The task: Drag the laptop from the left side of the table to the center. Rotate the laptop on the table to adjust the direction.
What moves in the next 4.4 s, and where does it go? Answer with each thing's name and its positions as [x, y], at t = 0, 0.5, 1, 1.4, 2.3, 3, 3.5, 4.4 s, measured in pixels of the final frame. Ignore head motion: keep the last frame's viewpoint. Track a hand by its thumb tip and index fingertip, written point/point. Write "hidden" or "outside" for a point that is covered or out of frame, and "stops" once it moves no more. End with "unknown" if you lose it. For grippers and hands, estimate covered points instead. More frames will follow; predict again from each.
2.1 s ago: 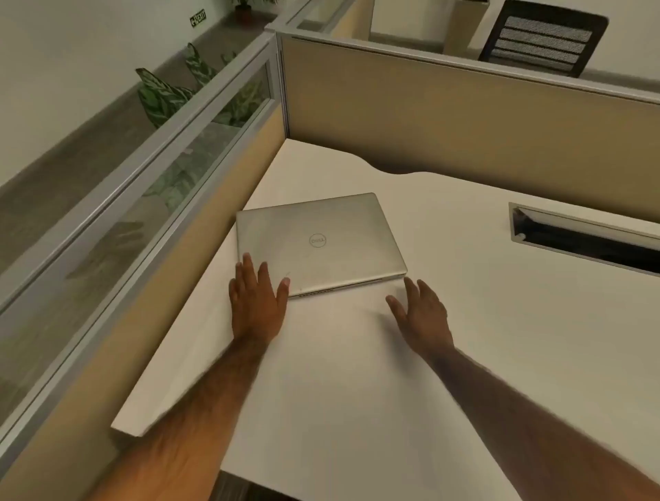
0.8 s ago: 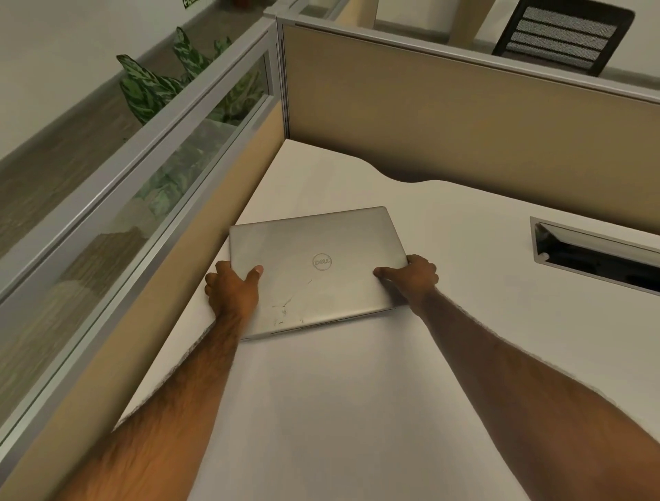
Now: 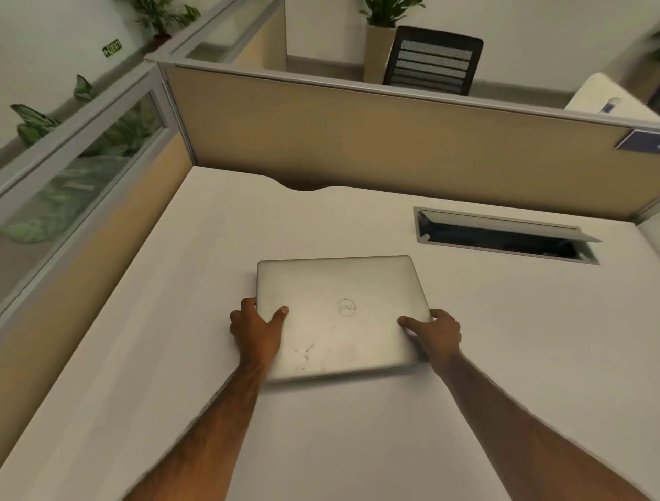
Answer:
silver Dell laptop: [344, 311] [439, 337] [447, 335] [446, 336] [439, 333] [441, 333] [437, 329] [443, 329]
left hand: [286, 309]/[258, 305] [375, 331]/[346, 325] [379, 329]/[349, 323] [378, 332]/[345, 327] [377, 339]/[345, 323] [380, 370]/[349, 357] [380, 383]/[357, 374] [413, 306]/[388, 282]
right hand: [399, 317]/[420, 316] [495, 346]/[503, 345] [502, 346]/[510, 343] [503, 349]/[505, 347] [490, 336]/[498, 340] [483, 315]/[489, 308] [468, 297]/[479, 288] [472, 360]/[476, 368]

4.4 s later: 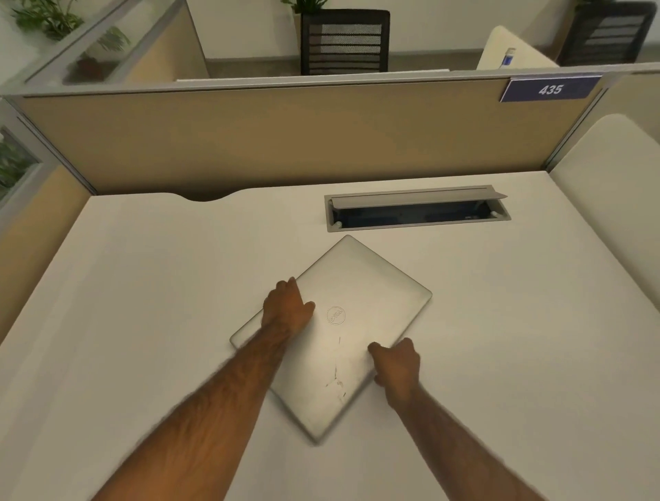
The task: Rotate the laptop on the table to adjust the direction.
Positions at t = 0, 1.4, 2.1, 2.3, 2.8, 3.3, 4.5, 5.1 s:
left hand: [312, 301]/[289, 280] [286, 324]/[262, 317] [293, 355]/[271, 356] [300, 369]/[279, 371] [316, 383]/[300, 384] [337, 367]/[323, 379] [266, 312]/[264, 317] [282, 293]/[269, 284]
right hand: [370, 345]/[385, 350] [356, 302]/[373, 297] [351, 299]/[364, 289] [350, 296]/[361, 284] [344, 289]/[353, 273] [341, 289]/[353, 274] [424, 334]/[441, 326] [412, 356]/[430, 356]

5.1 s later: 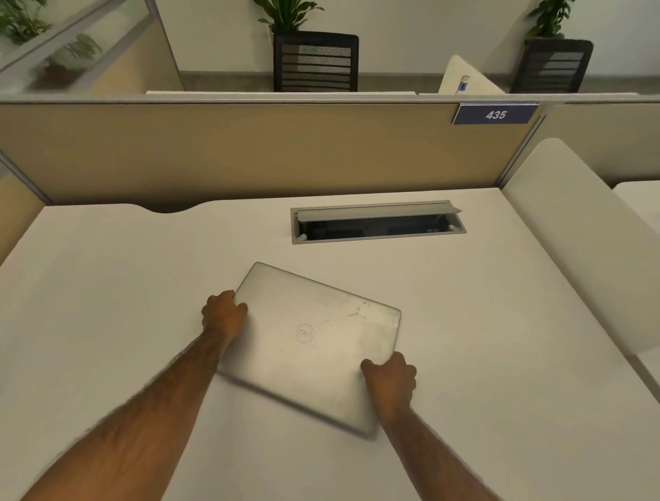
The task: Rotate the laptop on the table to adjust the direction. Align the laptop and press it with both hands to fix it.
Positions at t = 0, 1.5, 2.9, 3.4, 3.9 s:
left hand: [242, 306]/[230, 296] [232, 342]/[228, 327] [227, 337]/[226, 323] [247, 344]/[224, 325] [290, 359]/[274, 332]
right hand: [368, 365]/[388, 365] [368, 326]/[385, 315] [368, 326]/[381, 315] [371, 327]/[390, 314] [310, 359]/[320, 329]

